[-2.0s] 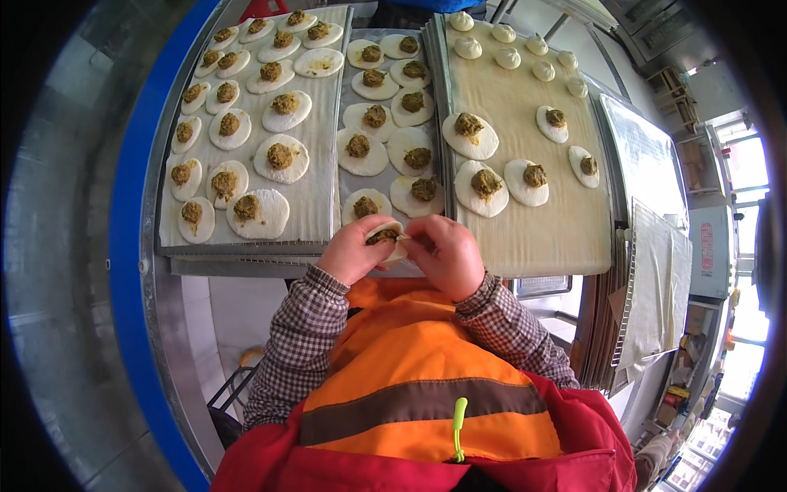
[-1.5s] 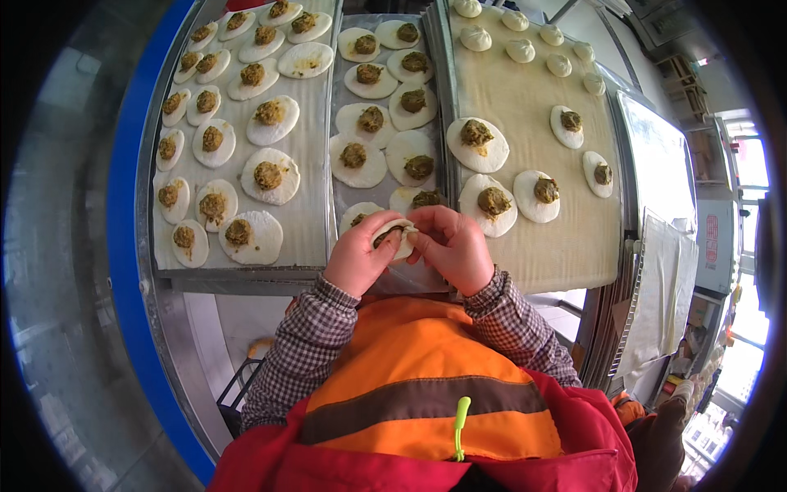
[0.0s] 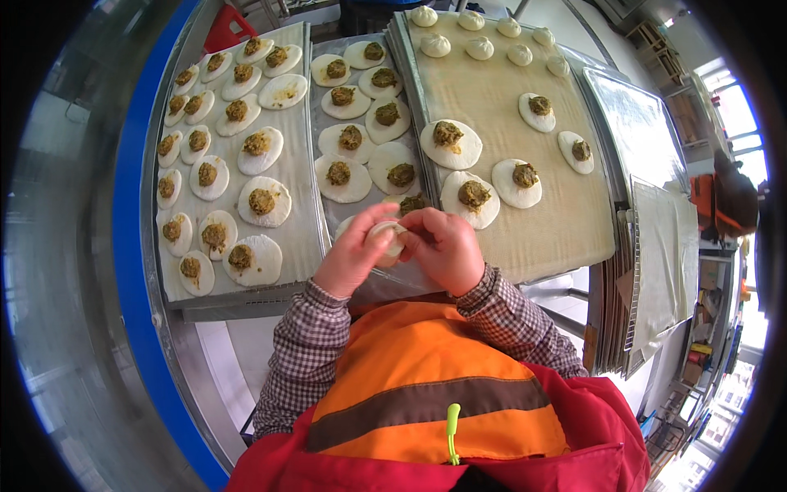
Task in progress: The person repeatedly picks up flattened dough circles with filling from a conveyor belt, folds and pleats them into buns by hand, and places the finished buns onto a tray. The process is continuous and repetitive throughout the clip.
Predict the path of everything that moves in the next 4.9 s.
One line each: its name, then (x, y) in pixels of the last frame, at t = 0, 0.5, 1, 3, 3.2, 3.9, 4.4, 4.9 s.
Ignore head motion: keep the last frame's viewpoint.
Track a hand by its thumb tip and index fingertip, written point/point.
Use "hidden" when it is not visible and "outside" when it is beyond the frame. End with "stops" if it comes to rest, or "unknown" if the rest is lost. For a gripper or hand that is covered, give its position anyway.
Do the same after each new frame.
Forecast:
dough wrapper pleated into a bun: (386, 240) (384, 237) (383, 232) (417, 177) (423, 181) (411, 237) (425, 218) (442, 86)
left hand: (387, 230)/(397, 217) (355, 198)/(391, 223) (359, 195)/(398, 218) (384, 142)/(424, 161) (391, 142)/(433, 163) (374, 176)/(425, 205) (374, 153)/(430, 152) (435, 138)/(418, 123)
right hand: (402, 240)/(402, 229) (403, 237)/(405, 223) (404, 237)/(406, 218) (469, 147)/(471, 141) (471, 157)/(472, 151) (442, 254)/(430, 230) (427, 253)/(419, 175) (437, 102)/(435, 70)

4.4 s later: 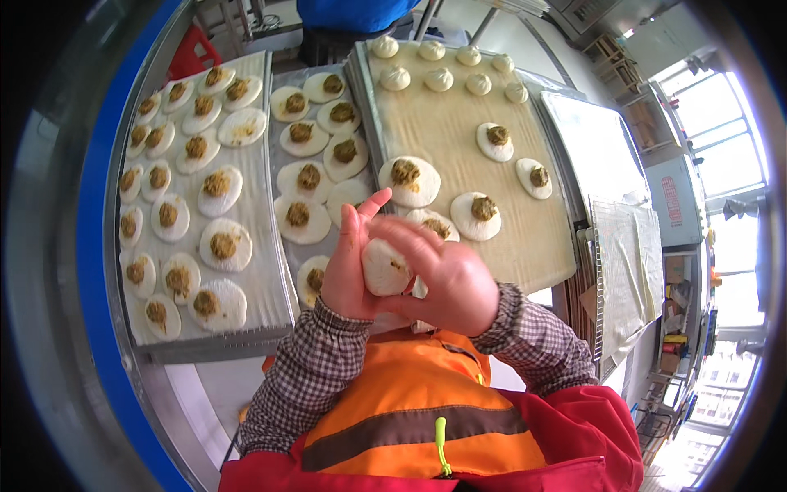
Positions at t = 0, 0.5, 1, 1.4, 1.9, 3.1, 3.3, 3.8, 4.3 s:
dough wrapper pleated into a bun: (387, 266) (401, 120) stops
dough circle with filling: (409, 180) (409, 180) (417, 183) (391, 213) (501, 277) (496, 277) (501, 278) (617, 290) (616, 298)
dough circle with filling: (535, 178) (535, 178) (535, 178) (535, 178) (525, 176) (611, 240) stops
dough circle with filling: (432, 229) (432, 229) (432, 229) (432, 229) (432, 229) (432, 229) (432, 229) (432, 229) (420, 244)
left hand: (334, 200)/(389, 194) (394, 176)/(376, 159) (411, 200)/(397, 170) (383, 211)/(383, 192) (499, 291)/(496, 262) (481, 287)/(495, 250) (482, 287)/(510, 256) (493, 251)/(509, 216) (410, 251)/(405, 219)
right hand: (391, 299)/(380, 226) (395, 137)/(394, 104) (485, 185)/(482, 170) (496, 207)/(493, 191) (537, 170)/(543, 167) (580, 253)/(593, 232) (488, 295)/(496, 244) (617, 290)/(618, 281) (488, 212)/(489, 193)

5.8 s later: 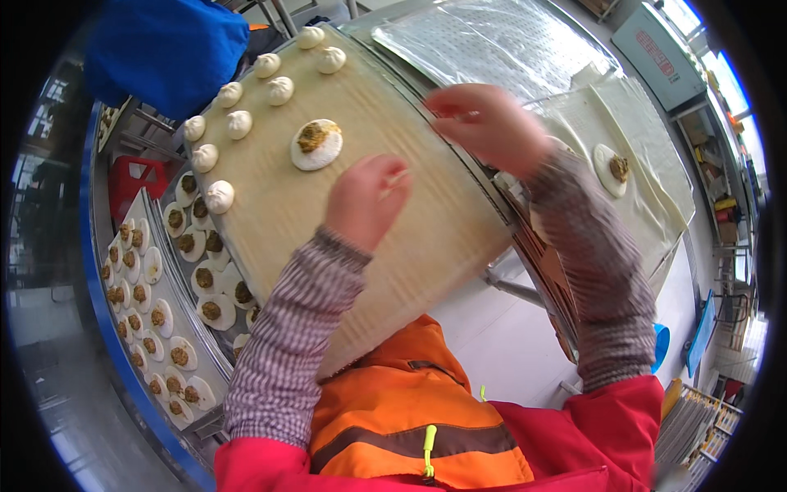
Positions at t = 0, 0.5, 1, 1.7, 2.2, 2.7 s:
dough circle with filling: (316, 143) (320, 145) (626, 178) (588, 286) stops
dough circle with filling: (161, 317) (161, 317) (161, 317) (157, 314) (187, 347) (212, 360)
left hand: (414, 186)/(408, 170) (234, 338)/(231, 328) (160, 311)/(162, 311) (161, 304)/(160, 294) (197, 335)/(196, 318) (222, 344)/(227, 326)
right hand: (444, 126)/(439, 106) (338, 135)/(343, 114) (641, 171)/(637, 162) (358, 207)/(349, 191) (196, 325)/(195, 314) (216, 338)/(210, 329)

